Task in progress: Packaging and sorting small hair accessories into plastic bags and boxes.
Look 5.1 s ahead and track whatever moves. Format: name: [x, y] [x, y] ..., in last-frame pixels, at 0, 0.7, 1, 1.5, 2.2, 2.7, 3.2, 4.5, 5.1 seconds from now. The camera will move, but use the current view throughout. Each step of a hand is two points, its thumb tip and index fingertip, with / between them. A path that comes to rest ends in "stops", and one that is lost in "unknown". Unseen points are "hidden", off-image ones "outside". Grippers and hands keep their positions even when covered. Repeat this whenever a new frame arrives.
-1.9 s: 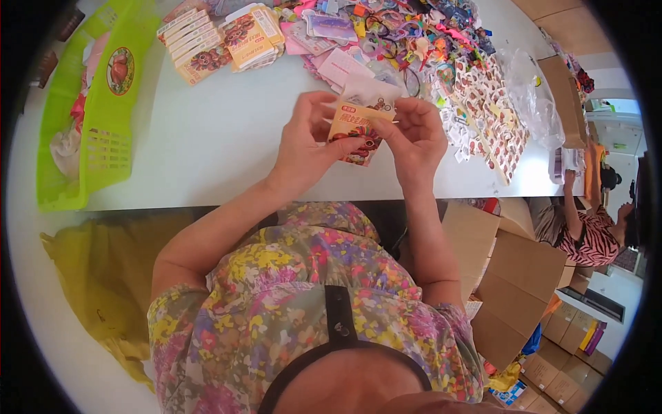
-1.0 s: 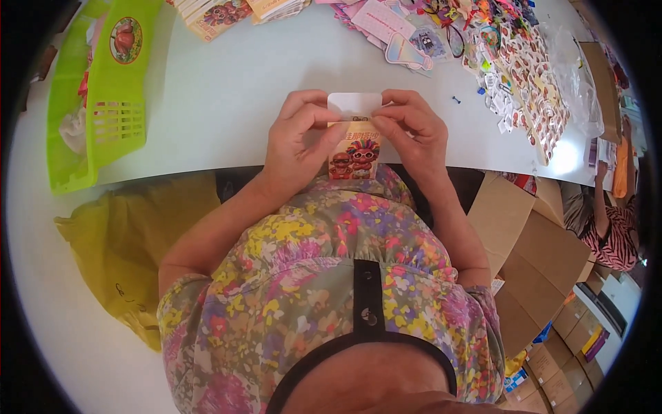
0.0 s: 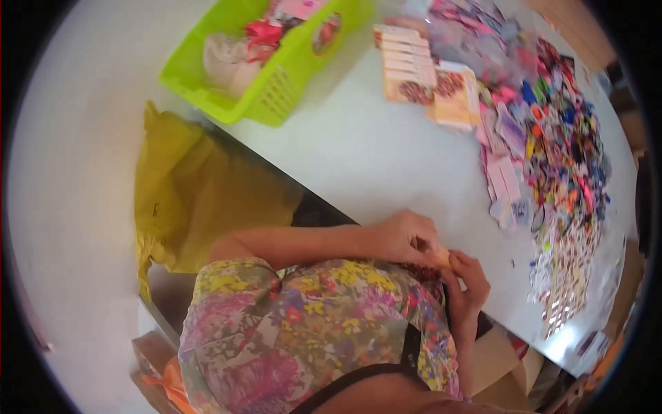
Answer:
orange cartoon box: [439, 259] [430, 155] [410, 99] [392, 81] [385, 83] stops
orange cartoon box: [456, 90] [456, 90] [456, 90] [470, 93] [460, 101] [436, 165] [450, 216] [445, 247] [438, 266]
stack of flat orange cartons: [455, 98] [455, 98] [455, 98] [471, 101] [458, 110] [458, 102] stops
left hand: [427, 262]/[427, 250] [407, 153]/[405, 129] [391, 112]/[380, 94] [382, 94]/[371, 75] [359, 109]/[342, 84] [442, 169]/[456, 147] [454, 246]/[472, 205] [434, 242]/[449, 207] [448, 239]/[451, 230]
right hand: [447, 270]/[452, 256] [444, 181]/[452, 159] [425, 110]/[435, 99] [407, 103]/[422, 74] [466, 116]/[489, 102] [464, 165]/[463, 160] [459, 224]/[469, 204] [464, 238]/[467, 223] [461, 249]/[459, 243]

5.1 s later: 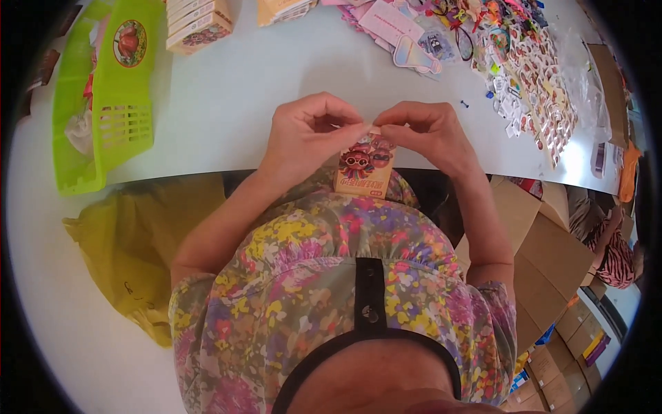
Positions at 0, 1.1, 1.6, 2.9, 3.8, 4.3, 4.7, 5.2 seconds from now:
orange cartoon box: [365, 166] [324, 110] [329, 59] [340, 63] [331, 59] [301, 55] [332, 63] [345, 69]
pink rectangular card: [390, 23] [390, 23] [387, 22] [362, 24] [342, 43] [308, 45] [341, 51] [357, 55]
pastel mermaid-tail card: [414, 56] [414, 56] [414, 56] hidden [393, 33] [321, 22] stops
left hand: [359, 128]/[357, 117] [366, 134]/[327, 58] [351, 82]/[310, 37] [360, 79]/[323, 41] [354, 77]/[307, 39] [340, 70]/[274, 41] [357, 82]/[307, 39] [362, 90]/[321, 42]
right hand: [386, 130]/[381, 124] [374, 82]/[369, 76] [402, 24]/[409, 6] [388, 26]/[396, 21] [397, 61]/[411, 29] [341, 57]/[354, 19] [424, 18]/[425, 11] [422, 25]/[423, 20]

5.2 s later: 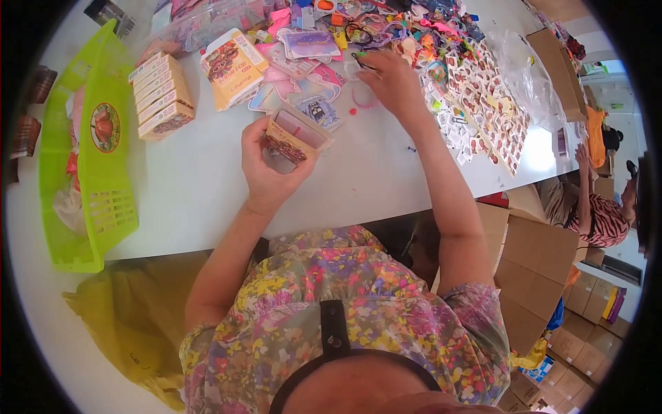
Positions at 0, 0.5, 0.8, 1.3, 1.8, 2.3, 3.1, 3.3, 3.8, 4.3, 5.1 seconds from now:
orange cartoon box: [294, 140] [290, 137] [300, 148] [356, 167] [350, 152] [345, 156] [346, 159] [348, 159] [350, 159] [350, 157] [352, 153]
pink rectangular card: [300, 129] [296, 128] [310, 136] [373, 160] hidden hidden hidden hidden hidden hidden hidden
small white sticker: hidden hidden hidden [429, 93] [381, 146] [369, 158] [367, 164] [368, 164] [372, 163] [373, 158] hidden
small yellow sticker: hidden hidden hidden hidden hidden hidden [467, 99] [463, 101] [426, 134] hidden hidden
left hand: [311, 155]/[269, 120] [308, 157]/[265, 119] [316, 164]/[283, 123] [354, 184]/[351, 140] [351, 167]/[343, 126] [349, 173]/[338, 132] [351, 179]/[335, 133] [355, 179]/[337, 135] [355, 179]/[338, 135] [355, 176]/[334, 130] [361, 176]/[338, 132]
right hand: [360, 77]/[362, 71] [433, 97]/[435, 90] [439, 121]/[444, 117] [428, 98]/[427, 88] [392, 139]/[394, 135] [381, 159]/[382, 153] [465, 102]/[464, 100] [463, 102]/[467, 101] [438, 129]/[436, 122] [430, 105]/[434, 95] [429, 100]/[429, 92]

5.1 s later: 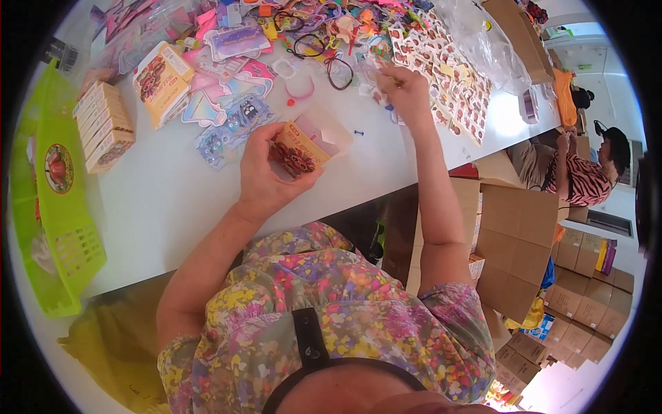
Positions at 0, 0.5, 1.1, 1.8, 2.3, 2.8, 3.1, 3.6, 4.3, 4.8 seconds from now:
orange cartoon box: [301, 147] [309, 142] [312, 146] [315, 152] [306, 141] [303, 140] [302, 139] [302, 171] [275, 164] [270, 163]
pale pink hair tie with charm: [387, 81] [379, 115] [358, 40] [322, 72] [330, 105] [349, 114] hidden hidden hidden hidden
right hand: [378, 78]/[378, 71] [405, 84]/[382, 73] [375, 25]/[363, 25] [328, 53]/[337, 56] [351, 90]/[345, 94] [338, 121]/[328, 106] [327, 120]/[308, 104] [270, 113]/[261, 88] [259, 119]/[240, 88] [261, 102]/[264, 77]

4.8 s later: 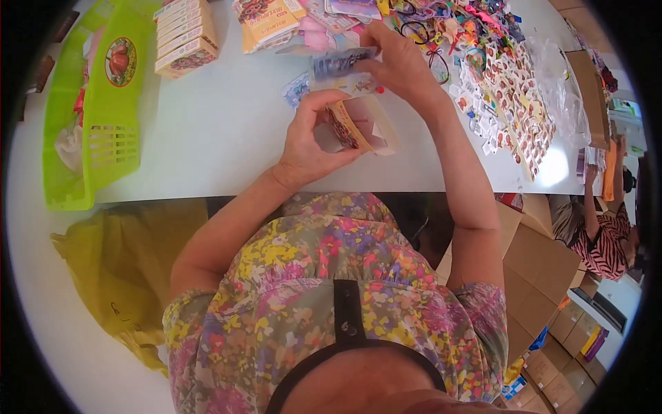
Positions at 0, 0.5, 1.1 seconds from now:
orange cartoon box: [352, 125] [341, 117] [338, 121]
left hand: [359, 150]/[340, 97] [352, 138]/[324, 92] [353, 146]/[322, 97]
right hand: [356, 67]/[367, 46] [376, 119]/[377, 87] [424, 98]/[423, 84]

